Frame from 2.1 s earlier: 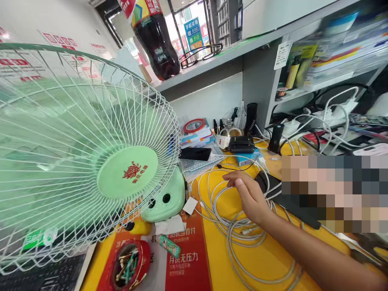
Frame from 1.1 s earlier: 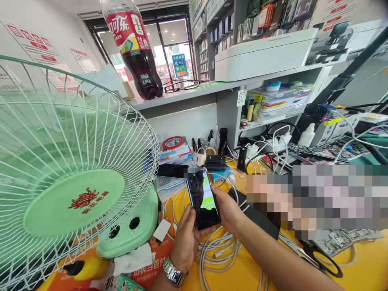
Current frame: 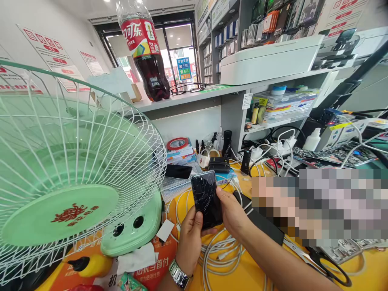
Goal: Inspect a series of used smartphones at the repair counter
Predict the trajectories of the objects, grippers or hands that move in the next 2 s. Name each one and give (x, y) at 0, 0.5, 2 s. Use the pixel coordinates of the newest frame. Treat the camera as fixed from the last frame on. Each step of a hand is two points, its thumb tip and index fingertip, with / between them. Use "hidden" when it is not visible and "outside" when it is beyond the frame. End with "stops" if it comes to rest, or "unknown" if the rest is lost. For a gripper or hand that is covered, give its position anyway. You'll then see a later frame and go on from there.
dark smartphone with cracked screen: (207, 200) (208, 201) (213, 206)
left hand: (202, 211)/(203, 200) (203, 212)/(206, 202) (209, 217)/(213, 207)

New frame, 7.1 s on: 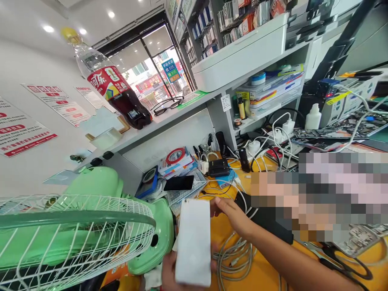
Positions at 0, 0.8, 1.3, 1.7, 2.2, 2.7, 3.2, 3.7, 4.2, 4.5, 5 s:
white Mi smartphone with gold edges: (194, 241) (208, 212) (213, 218) (217, 224) (218, 225) (211, 214) (211, 215) (210, 216) (212, 214) (212, 215) (213, 221)
left hand: (181, 240)/(198, 229) (203, 217)/(198, 206) (199, 221)/(208, 209) (203, 220)/(212, 208) (206, 219)/(213, 210) (198, 213)/(212, 210) (199, 215)/(214, 212) (199, 215)/(214, 211) (201, 216)/(208, 207) (203, 218)/(211, 206) (208, 225)/(215, 212)
right hand: (214, 199)/(206, 212) (217, 192)/(202, 200) (215, 195)/(214, 181) (216, 198)/(210, 192) (216, 199)/(210, 193) (212, 201)/(211, 182) (211, 203)/(211, 182) (211, 205)/(213, 181) (211, 208)/(213, 181) (206, 217)/(214, 181) (205, 222)/(212, 182)

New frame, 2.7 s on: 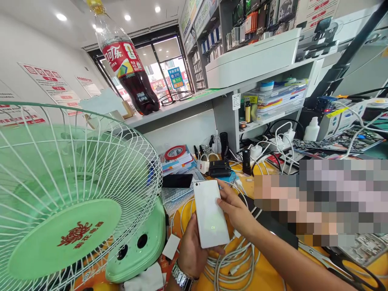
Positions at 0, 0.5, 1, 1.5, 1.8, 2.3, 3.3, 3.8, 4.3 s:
left hand: (197, 212)/(212, 209) (197, 214)/(214, 212) (197, 214)/(214, 211) (199, 215)/(206, 207) (203, 217)/(210, 205) (209, 223)/(216, 211) (220, 233)/(214, 206) (223, 238)/(220, 225) (207, 226)/(216, 219)
right hand: (215, 197)/(213, 180) (213, 200)/(213, 179) (213, 202)/(215, 178) (212, 206)/(215, 178) (207, 215)/(217, 178) (206, 220)/(215, 179) (208, 224)/(212, 182) (208, 229)/(209, 183) (206, 225)/(211, 182)

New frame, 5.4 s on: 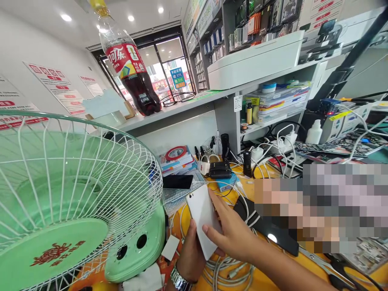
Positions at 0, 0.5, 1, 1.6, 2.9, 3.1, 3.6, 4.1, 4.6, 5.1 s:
white Mi smartphone with gold edges: (204, 221) (210, 224) (221, 234) (223, 234) (194, 215) (190, 218) (189, 216) (188, 215) (194, 210) (200, 226)
left hand: (195, 217)/(209, 208) (205, 222)/(213, 218) (214, 228)/(221, 237) (220, 230)/(225, 238) (194, 213)/(196, 220) (189, 216)/(191, 221) (188, 219)/(188, 214) (188, 219)/(187, 214) (203, 219)/(200, 215) (198, 225)/(201, 214)
right hand: (205, 227)/(209, 189) (214, 208)/(212, 188) (213, 204)/(210, 201) (211, 205)/(215, 212) (215, 199)/(209, 201) (216, 199)/(208, 202) (215, 200)/(209, 205) (215, 200)/(208, 205) (215, 199)/(207, 204) (211, 206)/(201, 204)

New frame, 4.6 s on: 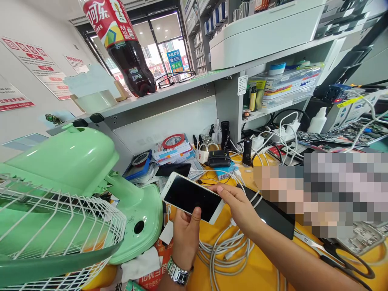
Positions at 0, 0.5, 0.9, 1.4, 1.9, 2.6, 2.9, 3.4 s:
white Mi smartphone with gold edges: (192, 198) (199, 213) (194, 201) (212, 204) (224, 199) (203, 219) hidden hidden
left hand: (201, 207)/(198, 203) (196, 212)/(199, 201) (201, 213)/(201, 207) (215, 230)/(204, 200) (194, 220)/(193, 199) (207, 237)/(201, 215) unknown
right hand: (215, 186)/(205, 192) (210, 194)/(200, 192) (211, 194)/(201, 188) (207, 209)/(202, 182) (233, 176)/(205, 189) (225, 181)/(209, 184) (225, 179)/(213, 186) (223, 180)/(213, 188)

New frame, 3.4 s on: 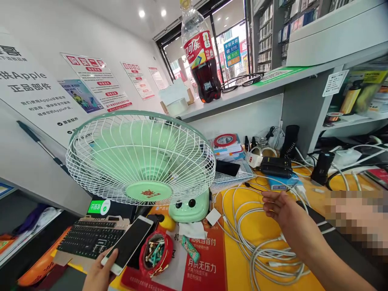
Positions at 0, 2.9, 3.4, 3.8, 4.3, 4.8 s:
white smartphone with silver edges: hidden hidden hidden hidden (250, 214) (235, 211)
right hand: (279, 191)/(265, 195) (269, 194)/(259, 194) (320, 212)/(312, 198) outside (264, 203)/(258, 188) (251, 222)/(242, 201)

